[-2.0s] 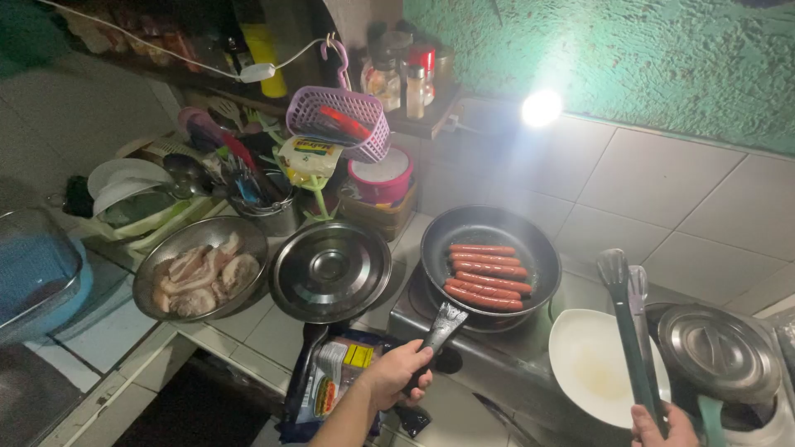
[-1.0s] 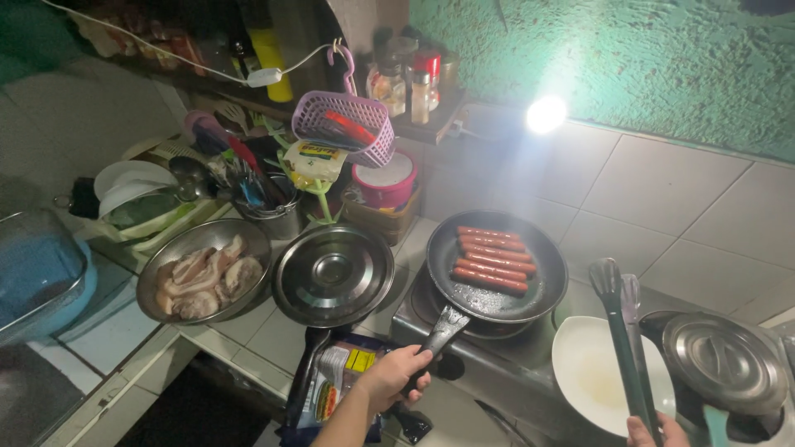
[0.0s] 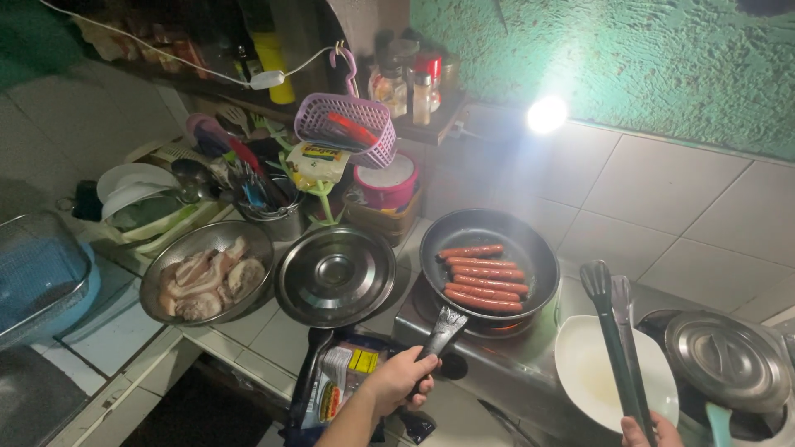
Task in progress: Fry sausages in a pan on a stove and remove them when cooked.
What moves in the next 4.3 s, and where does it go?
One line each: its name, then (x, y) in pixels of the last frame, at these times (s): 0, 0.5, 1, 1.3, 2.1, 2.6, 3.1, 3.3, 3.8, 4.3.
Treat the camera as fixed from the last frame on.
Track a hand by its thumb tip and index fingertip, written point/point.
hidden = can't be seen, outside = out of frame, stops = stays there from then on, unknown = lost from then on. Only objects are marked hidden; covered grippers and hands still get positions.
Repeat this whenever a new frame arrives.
black frying pan: (489, 263) (500, 266) (500, 265) (499, 268) (493, 264) (506, 262) stops
batch of red sausages: (483, 278) (496, 281) (494, 258) (494, 262) (490, 280) (504, 278) (497, 253) stops
left hand: (435, 357)/(437, 367) (438, 344)/(447, 354) (436, 353)/(441, 363) (438, 357)/(440, 366) (431, 353)/(437, 360) (442, 330)/(454, 341) (430, 340)/(438, 352) (431, 347)/(435, 355) (436, 347)/(441, 357) (438, 363)/(441, 359)

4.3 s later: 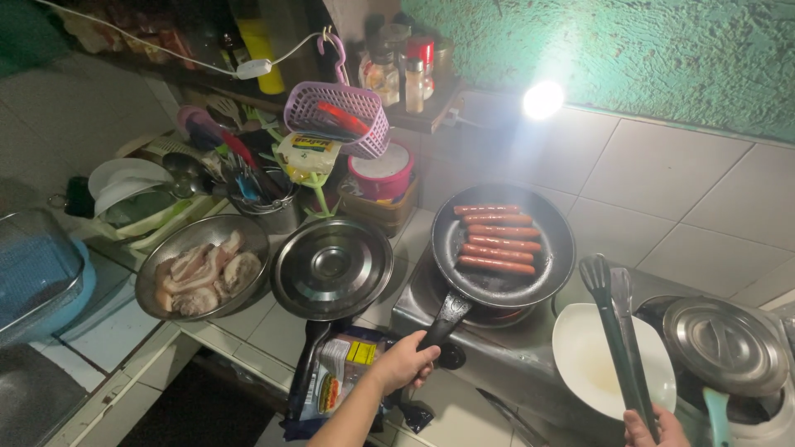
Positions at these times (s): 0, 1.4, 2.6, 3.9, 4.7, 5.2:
black kitchen tongs: (622, 345) (626, 344) (611, 343) (657, 359) (696, 351) (684, 344)
batch of red sausages: (498, 240) (493, 240) (497, 254) (496, 278) (494, 276) (497, 251)
left hand: (437, 351)/(441, 347) (439, 339)/(443, 346) (432, 368)/(432, 368) (425, 349)/(426, 355) (430, 349)/(439, 355) (437, 334)/(445, 340)
right hand: (632, 409)/(644, 406) (636, 408)/(645, 406) (618, 403)/(631, 399) (639, 422)/(663, 424) (653, 416)/(666, 408) (653, 412)/(665, 397)

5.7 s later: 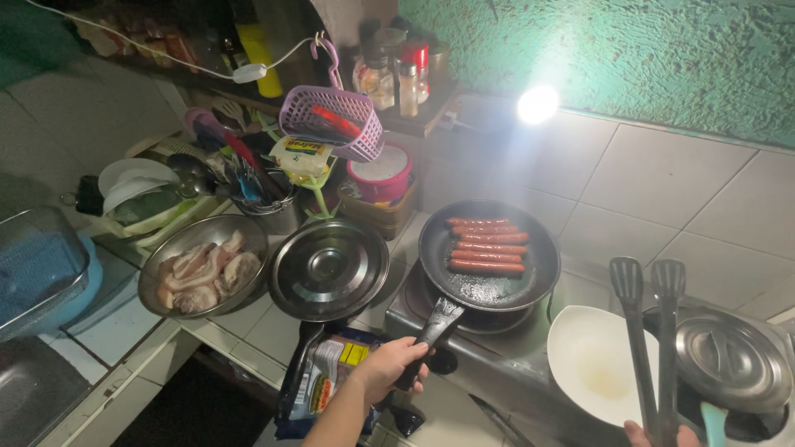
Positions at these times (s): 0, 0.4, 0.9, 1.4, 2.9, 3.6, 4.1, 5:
black kitchen tongs: (661, 346) (646, 341) (644, 337) (638, 335) (646, 356) (640, 341) (644, 345) (640, 350)
batch of red sausages: (488, 247) (490, 248) (494, 276) (495, 275) (476, 277) (479, 255) (485, 249) (485, 284)
left hand: (423, 345)/(431, 354) (430, 361)/(426, 366) (434, 372)/(437, 375) (432, 368)/(440, 369) (411, 348)/(416, 352) (421, 347)/(434, 351) (417, 368)/(420, 367) (415, 361)/(420, 363)

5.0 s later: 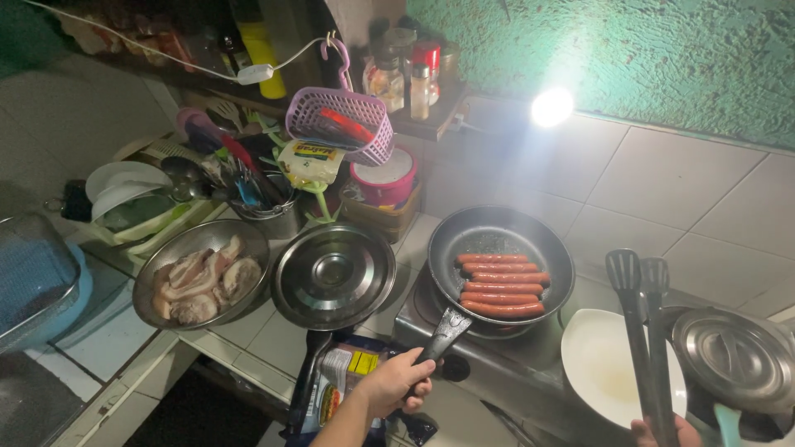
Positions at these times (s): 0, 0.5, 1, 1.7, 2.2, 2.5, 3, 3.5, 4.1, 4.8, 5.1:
black kitchen tongs: (647, 346) (597, 308) (579, 305) (612, 312) (614, 348) (612, 347) (612, 350) (612, 349) (616, 349) (610, 350) (609, 350)
batch of red sausages: (502, 284) (503, 285) (501, 284) (505, 273) (492, 248) (494, 246) (498, 275) (499, 285) (495, 248) (495, 252) (497, 266)
left hand: (432, 364)/(437, 366) (437, 363)/(447, 366) (437, 363)/(446, 365) (442, 335)/(452, 339) (431, 351)/(438, 359) (428, 362)/(429, 367) (426, 358)/(427, 365) (433, 355)/(441, 365) (431, 350)/(435, 358) (427, 368)/(423, 368) (427, 368)/(425, 366)
right hand: (635, 421)/(649, 419) (620, 355)/(623, 353) (600, 343)/(603, 340) (627, 371)/(644, 362) (629, 424)/(635, 405) (626, 425)/(631, 406) (624, 426)/(630, 407) stops

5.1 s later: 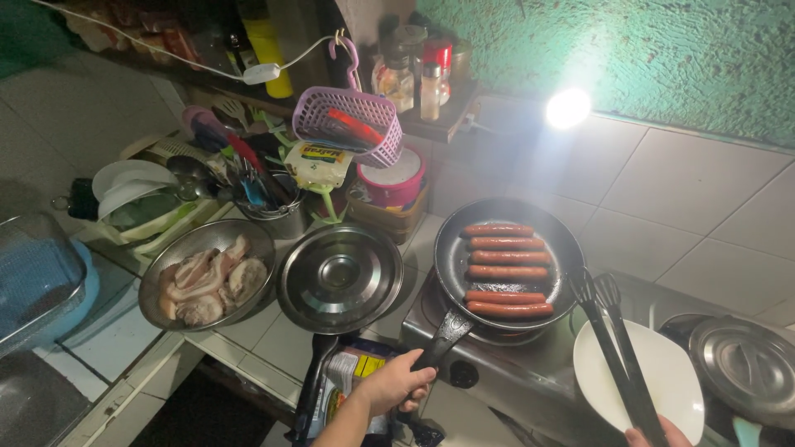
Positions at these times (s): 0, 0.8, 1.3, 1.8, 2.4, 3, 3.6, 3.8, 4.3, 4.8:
black frying pan: (508, 263) (513, 271) (510, 266) (510, 267) (509, 270) (509, 257) (509, 268) (507, 266) (506, 270) (515, 280)
batch of red sausages: (507, 268) (515, 290) (506, 253) (508, 246) (509, 290) (505, 254) (505, 248) (504, 246) (506, 276) (514, 297)
left hand: (434, 372)/(433, 370) (439, 354)/(448, 365) (434, 353)/(441, 363) (431, 379)/(431, 378) (431, 368)/(435, 373) (441, 337)/(446, 347) (430, 372)/(428, 370) (425, 374)/(425, 366) (426, 378)/(427, 376) (431, 374)/(439, 384)

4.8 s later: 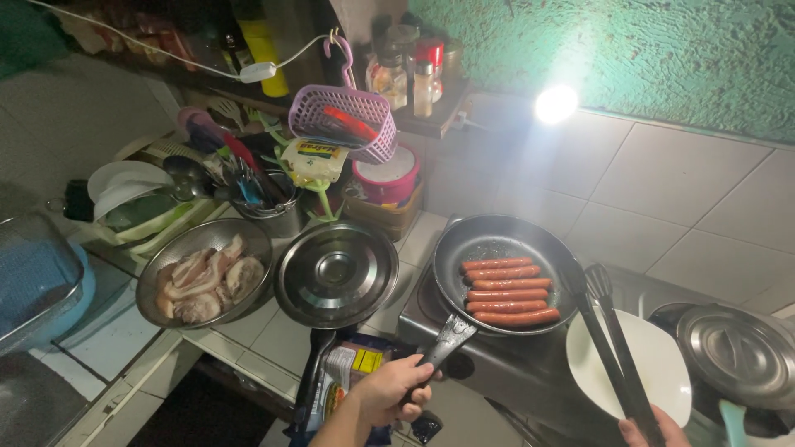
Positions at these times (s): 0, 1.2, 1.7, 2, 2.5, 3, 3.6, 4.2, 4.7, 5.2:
black frying pan: (508, 274) (509, 274) (509, 274) (507, 274) (512, 276) (507, 275) (507, 267) (498, 248) (507, 257) (513, 248)
black kitchen tongs: (611, 348) (614, 352) (629, 359) (629, 359) (621, 350) (620, 350) (615, 346) (560, 292) (579, 303) (595, 284)
batch of red sausages: (508, 292) (504, 265) (504, 265) (502, 264) (506, 263) (508, 289) (501, 256) (493, 237) (504, 262) (510, 257)
left hand: (429, 366)/(436, 375) (448, 374)/(464, 396) (451, 374)/(462, 386) (400, 326)/(435, 364) (445, 390)/(441, 388) (449, 376)/(455, 385) (439, 347)/(444, 360) (419, 332)/(419, 334) (422, 339)/(423, 338) (432, 310)/(434, 324)
right hand: (623, 425)/(627, 403) (626, 430)/(633, 409) (640, 439)/(650, 417) (641, 438)/(655, 420) (631, 428)/(640, 408) (631, 426)/(638, 407) (630, 422)/(642, 401) (606, 330)/(600, 314) (636, 351)/(634, 321) (654, 352)/(654, 318)

